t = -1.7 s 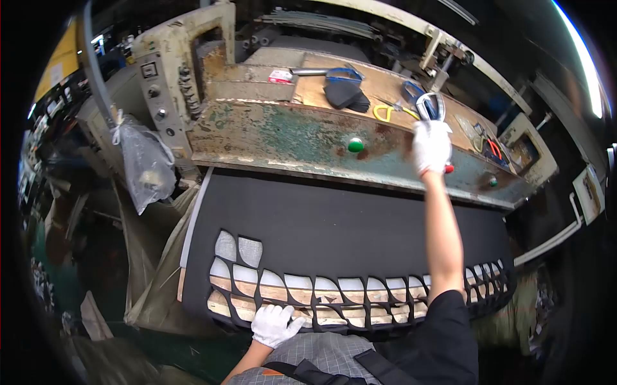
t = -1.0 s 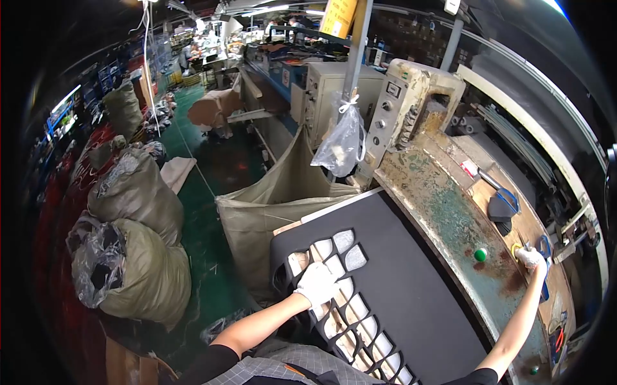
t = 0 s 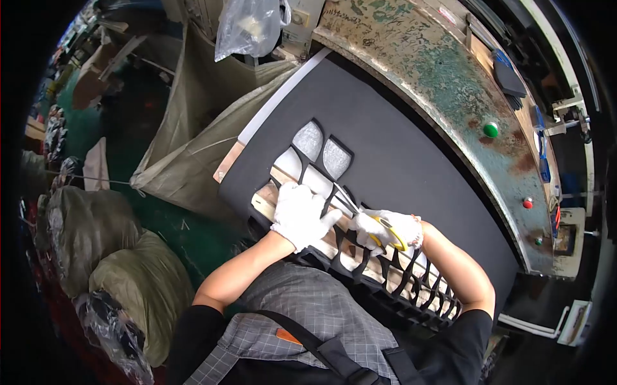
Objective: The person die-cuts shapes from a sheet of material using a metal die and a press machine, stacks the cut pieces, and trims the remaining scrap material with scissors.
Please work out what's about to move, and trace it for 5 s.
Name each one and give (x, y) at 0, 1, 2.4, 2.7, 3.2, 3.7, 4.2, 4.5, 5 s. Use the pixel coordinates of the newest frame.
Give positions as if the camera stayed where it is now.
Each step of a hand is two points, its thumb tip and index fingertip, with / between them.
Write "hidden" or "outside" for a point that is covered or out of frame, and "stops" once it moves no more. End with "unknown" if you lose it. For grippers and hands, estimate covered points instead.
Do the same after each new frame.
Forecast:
yellow-handled scissors: (364, 218) (340, 191) (343, 153) (345, 154) (343, 162) (337, 166) (336, 147) (318, 127) (308, 115)
black perforated scrap strip: (362, 258) (362, 258) (362, 258) (362, 258) (338, 228) (333, 229) (335, 236) stops
left hand: (336, 213)/(321, 204) (318, 167)/(314, 154) (299, 136)/(288, 116) (299, 122)/(286, 97) (292, 118)/(277, 110) (289, 121)/(280, 123) (279, 122)/(287, 126) (280, 119)/(290, 120) (283, 123)/(284, 133)
right hand: (368, 228)/(355, 227) (345, 180)/(325, 207) (329, 160)/(342, 168) (328, 161)/(341, 167) (331, 164)/(343, 172) (327, 176)/(339, 176) (333, 151)/(325, 167) (315, 133)/(308, 148) (296, 122)/(297, 135)

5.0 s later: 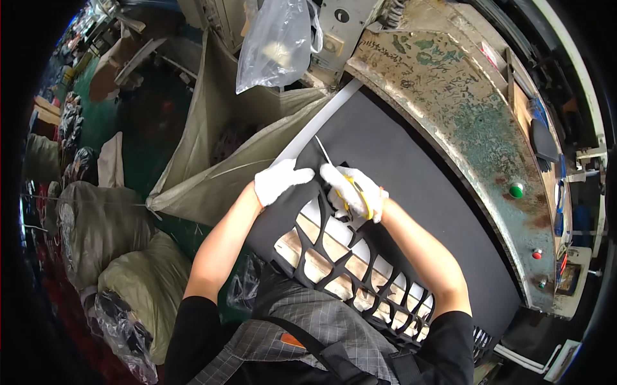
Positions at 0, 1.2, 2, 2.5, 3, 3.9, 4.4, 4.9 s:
yellow-handled scissors: (339, 175) (353, 170) (341, 182) (336, 179) (352, 181) (341, 185) (334, 189) (339, 213)
left hand: (311, 173)/(310, 181) (300, 186)/(295, 181) (301, 189)/(309, 187) (302, 191)/(308, 190) (298, 200)/(298, 198) (290, 196)/(302, 185) (288, 197)/(301, 189) (259, 229)/(273, 205)
right hand: (324, 176)/(324, 187) (339, 175)/(339, 179) (336, 194)/(329, 199) (323, 182)/(323, 190) (346, 186)/(340, 189) (330, 194)/(329, 201) (321, 195)/(328, 200) (332, 218)/(340, 214)

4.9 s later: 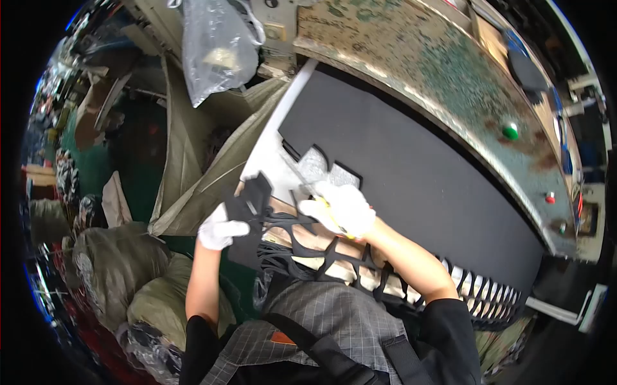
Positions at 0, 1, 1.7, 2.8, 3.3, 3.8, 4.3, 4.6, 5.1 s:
yellow-handled scissors: (316, 195) (407, 263) (426, 260) (463, 282) (475, 282) (490, 290) (493, 294) stops
black perforated scrap strip: (342, 262) (400, 299) (404, 292) (414, 303) (449, 310) (459, 311) (465, 317) (476, 317) (484, 318)
left hand: (243, 229)/(253, 203) (379, 275)/(361, 278) (398, 282)/(381, 274) (433, 299)/(421, 290) (455, 298)/(449, 290) (461, 302)/(459, 292) (475, 307)/(473, 297) (480, 308)/(479, 301) (485, 307)/(484, 302)
right hand: (307, 202)/(319, 196) (391, 274)/(395, 276) (413, 275)/(413, 273) (454, 288)/(454, 289) (469, 290)/(468, 291) (484, 302)/(482, 293) (485, 305)/(488, 296) (485, 301)/(488, 298) (490, 301)/(490, 298)

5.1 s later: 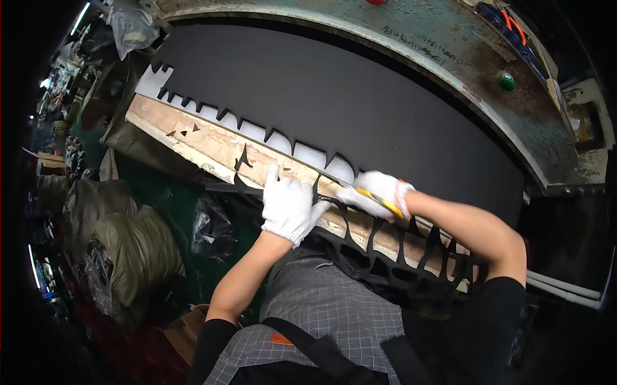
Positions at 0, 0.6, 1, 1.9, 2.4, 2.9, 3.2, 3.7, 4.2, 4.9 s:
yellow-handled scissors: (361, 191) (398, 210) (409, 220) (461, 236) (479, 259) (491, 266) (486, 260) (489, 283) (494, 297) (441, 317)
black perforated scrap strip: (333, 231) (363, 237) (365, 240) (439, 279) (446, 276) (450, 277) (464, 281) (477, 287) (493, 295) (505, 309)
left hand: (325, 203)/(310, 186) (368, 216)/(357, 190) (383, 232)/(370, 220) (437, 250)/(424, 245) (451, 258)/(442, 250) (461, 264)/(455, 257) (466, 267)/(460, 263) (474, 277)/(471, 265) (471, 284)/(482, 268) (478, 291)/(486, 280)
right hand: (345, 198)/(362, 204) (382, 214)/(402, 220) (392, 223)/(413, 231) (453, 244)/(455, 242) (472, 268)/(478, 267) (483, 279)/(492, 265) (479, 267)/(491, 264) (491, 278)/(478, 294) (492, 291)/(486, 297) (442, 308)/(440, 311)

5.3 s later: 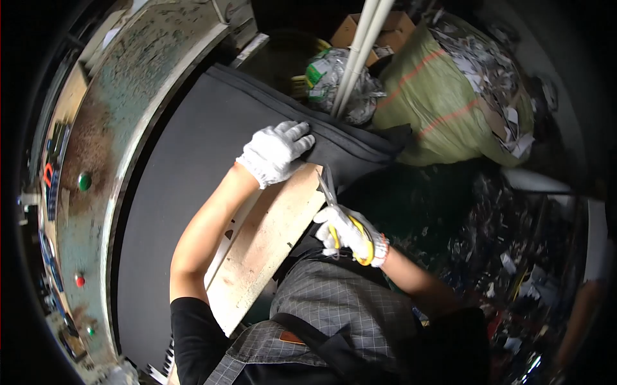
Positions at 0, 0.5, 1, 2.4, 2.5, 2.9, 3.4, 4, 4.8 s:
yellow-handled scissors: (336, 212) (330, 214) (326, 214) (321, 168) (328, 184) (313, 205) (311, 184) (315, 157) (315, 200)
left hand: (300, 164)/(309, 136) (304, 163)/(317, 136) (304, 158)/(316, 141) (293, 140)/(296, 127) (288, 135)/(297, 118) (296, 162)/(302, 146) (295, 155)/(298, 143) (293, 152)/(298, 139) (296, 165)/(302, 146)
right hand: (336, 205)/(320, 221) (335, 206)/(315, 213) (328, 207)/(312, 216) (320, 153)/(303, 171) (327, 173)/(308, 186) (313, 194)/(296, 211) (306, 171)/(294, 180) (311, 138)/(291, 156) (316, 186)/(296, 204)

